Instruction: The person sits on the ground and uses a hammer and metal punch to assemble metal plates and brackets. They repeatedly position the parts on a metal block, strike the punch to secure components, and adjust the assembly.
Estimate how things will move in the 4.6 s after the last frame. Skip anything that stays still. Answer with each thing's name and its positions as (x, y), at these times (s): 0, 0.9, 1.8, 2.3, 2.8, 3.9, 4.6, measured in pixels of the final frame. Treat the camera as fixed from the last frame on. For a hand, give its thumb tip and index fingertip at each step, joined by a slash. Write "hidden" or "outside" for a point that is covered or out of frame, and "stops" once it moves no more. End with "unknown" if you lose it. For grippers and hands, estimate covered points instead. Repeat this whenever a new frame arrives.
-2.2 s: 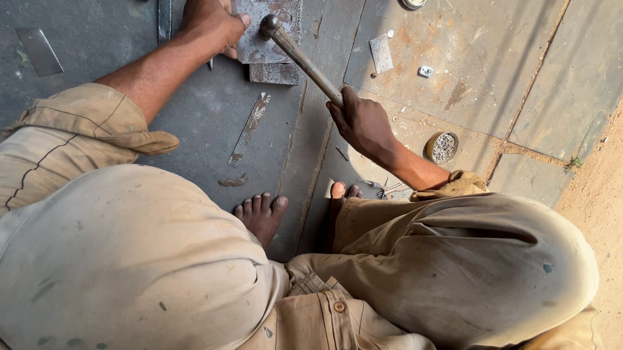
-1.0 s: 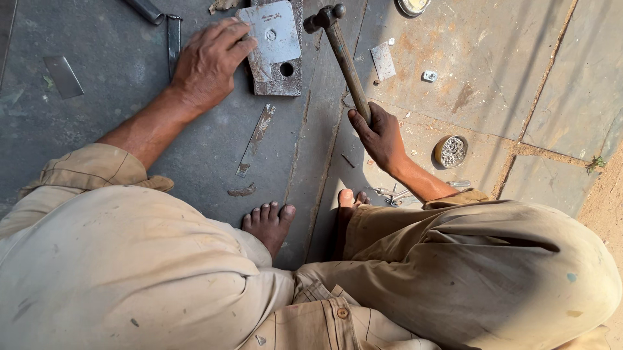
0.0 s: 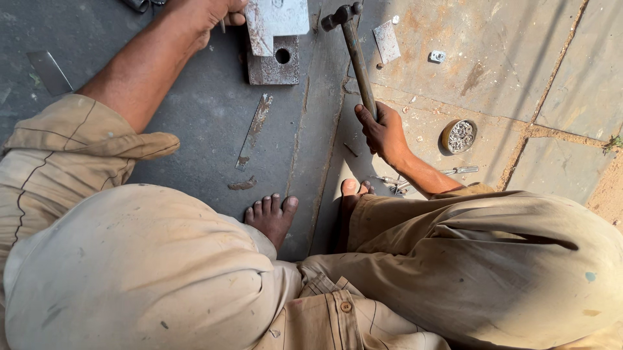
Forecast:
ball-peen hammer with wooden handle: (357, 60) (366, 48) outside (372, 16) (331, 94) (313, 167) (335, 62)
notched sheet-metal plate with centre hole: (276, 15) (285, 19) (285, 19) (285, 19) (285, 19) (285, 14) (268, 47)
short tapered steel punch: (222, 23) (265, 16) outside outside outside hidden hidden
left hand: (287, 214)/(288, 199) (284, 215)/(286, 199) (295, 8)/(292, 1) (292, 9)/(290, 5) (208, 11)/outside (264, 43)/outside (236, 32)/(240, 37)
right hand: (359, 106)/(365, 123) (367, 94)/(372, 110) (445, 60)/(433, 66) (389, 78)/(391, 96) (356, 129)/(363, 146) (345, 194)/(345, 200) (356, 107)/(374, 108)

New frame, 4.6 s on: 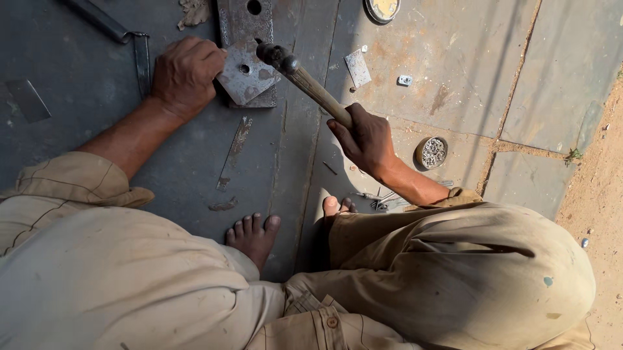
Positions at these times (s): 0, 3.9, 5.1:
ball-peen hammer with wooden handle: (310, 86) (449, 230) (449, 230)
notched sheet-metal plate with centre hole: (244, 72) (322, 72) (287, 150)
left hand: (215, 60)/(219, 64) (215, 88)/(197, 39) (254, 71)/(244, 49)
right hand: (330, 126)/(348, 126) (319, 78)/(312, 62) (280, 138)/(274, 122)

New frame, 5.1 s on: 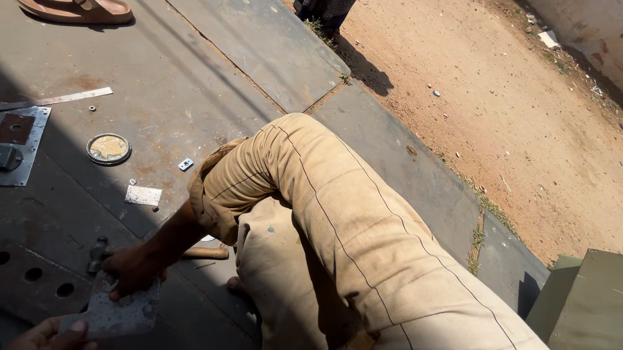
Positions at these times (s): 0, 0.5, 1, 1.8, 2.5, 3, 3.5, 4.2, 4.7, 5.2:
ball-peen hammer with wooden handle: (185, 253) (185, 253) (185, 253) (98, 265) outside outside outside outside (123, 279) (123, 279)
notched sheet-metal plate with centre hole: (121, 309) (119, 308) (63, 318) (38, 285) (54, 276) (47, 277) (48, 275) (45, 276) (50, 270) (63, 262)
small metal fitting with square socket: (185, 164) (185, 164) (185, 164) (185, 164) (185, 164) (185, 164) (185, 164) (185, 164) (185, 164) (159, 196)
left hand: (57, 288)/(31, 287) (54, 298)/(34, 298) (20, 323)/(7, 323) outside outside outside outside outside outside outside
right hand: (88, 316)/(93, 305) (96, 306)/(99, 287) (124, 249)/(145, 232) (189, 258)/(181, 246) (110, 257)/(129, 243) (112, 262)/(132, 247) (117, 263)/(139, 250) (111, 262)/(135, 247) (158, 221)/(174, 217) (154, 199)/(152, 201)

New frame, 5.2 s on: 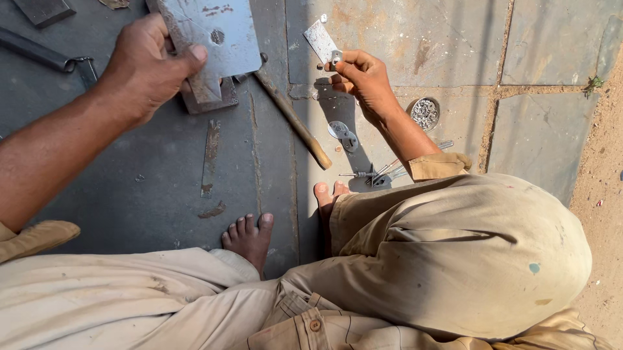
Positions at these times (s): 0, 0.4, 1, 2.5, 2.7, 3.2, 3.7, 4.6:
notched sheet-metal plate with centre hole: (216, 39) (279, 93) (274, 101) (278, 97) (275, 94) (283, 120) (208, 175) (208, 175)
small metal fitting with square socket: (336, 58) (280, 93) (277, 98) (281, 95) (274, 94) (281, 125) (323, 131) (324, 103)
left hand: (268, 217)/(248, 212) (262, 103)/(253, 93) (255, 112)/(248, 106) (261, 110)/(256, 101) (259, 114)/(257, 110) (268, 230)/(264, 217) (257, 228)/(255, 222) outside
right hand: (337, 63)/(333, 63) (292, 96)/(280, 82) (289, 100)/(275, 87) (284, 115)/(279, 108) (284, 108)/(277, 102) (289, 112)/(272, 113) (322, 135)/(315, 128) (332, 93)/(318, 89)

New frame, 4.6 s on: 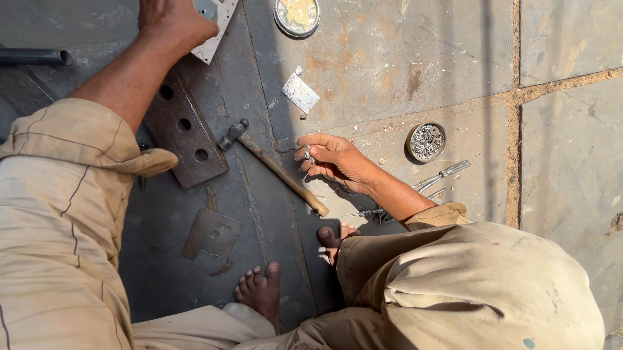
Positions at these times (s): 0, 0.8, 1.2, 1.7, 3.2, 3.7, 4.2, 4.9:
small metal fitting with square socket: (309, 156) (208, 43) (169, 53) (215, 62) (220, 147) hidden hidden hidden
long lock plate with rusty patch and grey box: (214, 21) (223, 43) (205, 48) (224, 57) (167, 41) (189, 86) (183, 96) (190, 111)
left hand: (218, 54)/(201, 23) (152, 344)/outside outside outside (120, 305)/(20, 224) (89, 224)/(82, 212) (58, 243)/(56, 231) (65, 221)/(63, 194)
right hand: (311, 149)/(300, 144) (137, 136)/(104, 66) (105, 201)/(47, 102) (176, 157)/(145, 135) (107, 178)/(105, 210) (127, 209)/(140, 203) (127, 203)/(172, 197) (146, 177)/(186, 168)

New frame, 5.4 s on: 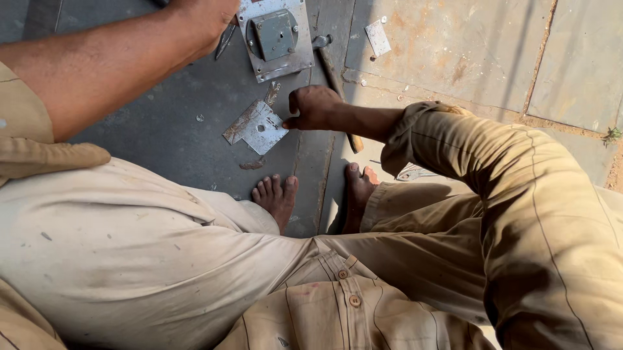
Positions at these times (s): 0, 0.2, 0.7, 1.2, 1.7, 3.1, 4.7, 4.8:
ball-peen hammer with wooden handle: (333, 83) (333, 83) (333, 83) (333, 83) (333, 83) (333, 83) outside outside
short tapered steel punch: (225, 40) (225, 40) (225, 40) hidden hidden hidden outside outside
small metal fitting with square socket: hidden hidden hidden (414, 51) (348, 135) (328, 115) stops
long lock plate with rusty patch and grey box: (274, 24) (275, 18) (263, 14) (258, 37) (272, 24) (277, 21) stops
left hand: (250, 2)/(252, 2) outside (281, 90)/(279, 76) (292, 187)/(291, 179) (293, 191)/(291, 182) (291, 195)/(292, 182) (281, 46)/(276, 39) outside
right hand: (282, 129)/(295, 112) (262, 157)/(285, 117) (274, 149)/(285, 104) (411, 67)/(395, 67) (349, 156)/(338, 155) (381, 89)/(383, 92) (384, 28)/(386, 27) (379, 23)/(383, 29)

